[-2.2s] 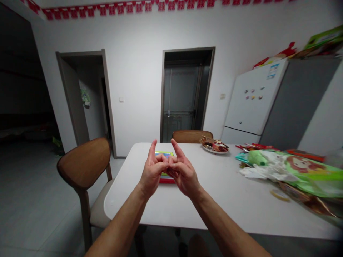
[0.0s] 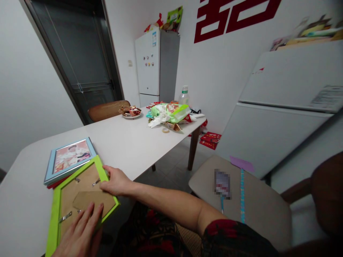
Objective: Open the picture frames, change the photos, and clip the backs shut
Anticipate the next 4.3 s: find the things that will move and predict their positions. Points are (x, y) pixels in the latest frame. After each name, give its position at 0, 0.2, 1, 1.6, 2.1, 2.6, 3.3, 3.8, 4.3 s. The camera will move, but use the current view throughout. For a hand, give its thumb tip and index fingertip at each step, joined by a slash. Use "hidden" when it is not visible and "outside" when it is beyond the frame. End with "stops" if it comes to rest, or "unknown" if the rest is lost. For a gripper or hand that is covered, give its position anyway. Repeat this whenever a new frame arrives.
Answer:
brown backing board with stand: (82, 202) (85, 204) (77, 202) (69, 207) (67, 208) (68, 207) (72, 206) (67, 205) (63, 203)
left hand: (100, 228)/(102, 206) (102, 224)/(106, 204) (79, 241)/(73, 232) (78, 242)/(71, 220) (77, 242)/(72, 223) (76, 242)/(71, 226) (78, 241)/(70, 221) (77, 242)/(72, 222) (75, 233)/(69, 215)
right hand: (99, 188)/(97, 173) (105, 184)/(104, 174) (101, 183)/(98, 178) (90, 187)/(90, 185) (74, 209)/(73, 211) (62, 209)/(66, 207) (73, 184)/(75, 183) (82, 194)/(83, 188) (90, 196)/(84, 189)

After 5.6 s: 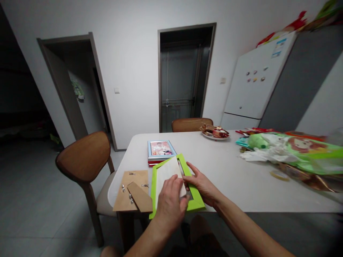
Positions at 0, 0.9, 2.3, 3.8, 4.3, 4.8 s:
lime green picture frame: (175, 186) (185, 191) (184, 190) (184, 190) (184, 190) (179, 189)
brown backing board with stand: (133, 190) (133, 190) (133, 190) (134, 189) (138, 188) (179, 188)
photo of woman in yellow dress: (170, 178) (155, 189) (185, 185) (184, 187) (183, 188) hidden
left hand: (182, 198)/(185, 181) (140, 200)/(139, 193) (166, 197)/(162, 184) (136, 214)/(137, 194) (131, 205)/(132, 193) (176, 208)/(178, 202)
right hand: (184, 176)/(186, 164) (199, 183)/(198, 176) (193, 178)/(184, 170) (166, 189)/(163, 182) (147, 203)/(142, 188) (196, 201)/(188, 192)

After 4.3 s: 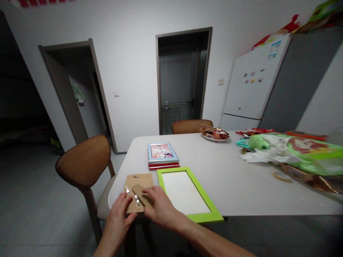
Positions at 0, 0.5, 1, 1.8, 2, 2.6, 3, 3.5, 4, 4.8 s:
lime green picture frame: (184, 192) (180, 193) (177, 192) (176, 191) (177, 192) (177, 192) (177, 192) (175, 192) stops
brown backing board with stand: (139, 192) (180, 192) (177, 191) (176, 190) (177, 191) (176, 191) stops
left hand: (132, 210)/(133, 197) (177, 213)/(180, 206) (179, 226)/(179, 211) (175, 223)/(173, 201) (175, 223)/(173, 201) (175, 224)/(172, 200) (174, 224)/(173, 202) (174, 224)/(173, 204) (174, 225)/(174, 206) (172, 228)/(170, 205)
right hand: (148, 208)/(143, 192) (198, 205)/(189, 196) (190, 202)/(183, 196) (189, 185)/(186, 186) (191, 187)/(187, 189) (182, 208)/(174, 208) (181, 204)/(173, 204) (166, 189)/(161, 192) (163, 192)/(166, 199) (168, 167)/(169, 167)

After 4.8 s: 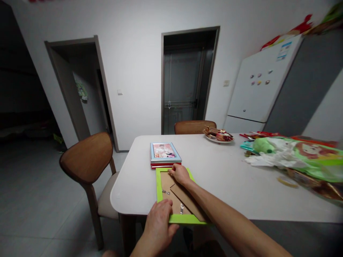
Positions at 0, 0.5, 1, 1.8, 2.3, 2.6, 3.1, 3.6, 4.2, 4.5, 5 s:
lime green picture frame: (178, 193) (179, 189) (199, 179) (229, 183) stops
photo of woman in yellow dress: hidden hidden (198, 177) (231, 182) (227, 183) stops
light blue picture frame: (165, 152) (165, 152) (165, 152) (165, 152) (165, 156) (166, 167) (177, 192) (176, 194) stops
pink portrait photo with cream back: (164, 151) (164, 151) (164, 151) (164, 151) (165, 155) (166, 166) hidden hidden hidden hidden hidden
left hand: (174, 228)/(172, 205) (179, 222)/(182, 203) (185, 190)/(173, 174) (187, 194)/(184, 182) (164, 179)/(162, 177) (161, 177)/(157, 170) (190, 221)/(197, 207) (174, 227)/(174, 216) (173, 226)/(172, 210) (172, 226)/(172, 216) (175, 226)/(174, 217)
right hand: (170, 166)/(171, 167) (203, 177)/(199, 176) (206, 177)/(204, 169) (204, 165)/(204, 161) (166, 169)/(165, 164) (170, 188)/(165, 182) (194, 188)/(194, 178) (193, 194)/(188, 186) (183, 192)/(178, 188) (177, 212)/(173, 213) (160, 192)/(160, 192)

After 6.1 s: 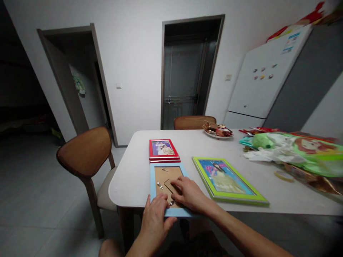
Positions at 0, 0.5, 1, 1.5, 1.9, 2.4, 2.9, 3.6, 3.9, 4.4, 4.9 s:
light blue picture frame: (172, 188) (180, 185) (176, 189) (180, 186) (180, 183) (179, 187) stops
brown backing board with stand: (171, 187) (166, 182) (136, 185) (133, 187) stops
pink portrait photo with cream back: hidden hidden (175, 187) (176, 182) (167, 169) (152, 185) (152, 185) (154, 166) (177, 179) (179, 183) (176, 185)
left hand: (171, 220)/(172, 209) (158, 190)/(156, 181) (128, 188)/(127, 183) (153, 195)/(152, 180) (166, 189)/(170, 174) (142, 200)/(140, 194) (144, 204)/(143, 193) (148, 177)/(150, 172) (164, 190)/(158, 178) (172, 212)/(172, 199) (175, 216)/(176, 204)
right hand: (174, 194)/(171, 186) (170, 187)/(165, 177) (189, 185)/(187, 173) (193, 178)/(191, 164) (188, 175)/(190, 161) (193, 183)/(189, 176) (179, 184)/(175, 175) (166, 172)/(165, 167) (187, 174)/(183, 165) (189, 175)/(183, 167) (184, 177)/(183, 176)

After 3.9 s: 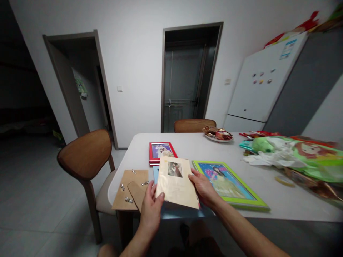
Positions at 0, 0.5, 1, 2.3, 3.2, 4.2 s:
light blue picture frame: (178, 196) (179, 190) (177, 190) (176, 193) (177, 193) (172, 190)
brown backing board with stand: (132, 189) (132, 189) (132, 189) (132, 189) (132, 187) (173, 190)
pink portrait photo with cream back: (177, 182) (179, 186) (176, 188) hidden (176, 192) hidden
left hand: (164, 193)/(157, 181) (171, 216)/(172, 203) (175, 220)/(176, 208) (171, 227)/(173, 205) (127, 206)/(128, 193) (174, 216)/(172, 199)
right hand: (187, 178)/(182, 168) (189, 178)/(183, 170) (183, 180)/(183, 179) unknown

